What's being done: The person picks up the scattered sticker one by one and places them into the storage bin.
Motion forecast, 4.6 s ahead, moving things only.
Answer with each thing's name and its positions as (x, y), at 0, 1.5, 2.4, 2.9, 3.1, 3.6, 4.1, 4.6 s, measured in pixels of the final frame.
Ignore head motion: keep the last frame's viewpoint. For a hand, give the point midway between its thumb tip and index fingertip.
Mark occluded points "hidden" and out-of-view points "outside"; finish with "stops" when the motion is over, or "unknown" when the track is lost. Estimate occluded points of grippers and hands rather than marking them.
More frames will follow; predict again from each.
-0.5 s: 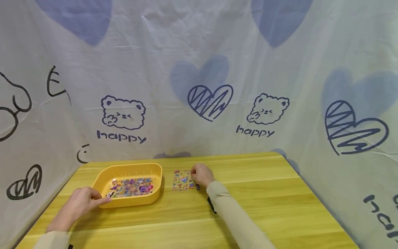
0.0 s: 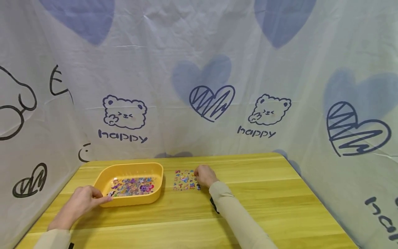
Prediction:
clear sheet of colorful stickers: (187, 181) (188, 184) (189, 185) (184, 172) (182, 166) (168, 161) (148, 168) (135, 179)
right hand: (194, 173) (198, 176) (197, 170) (194, 155) (194, 151) (183, 150) (164, 154) (149, 164)

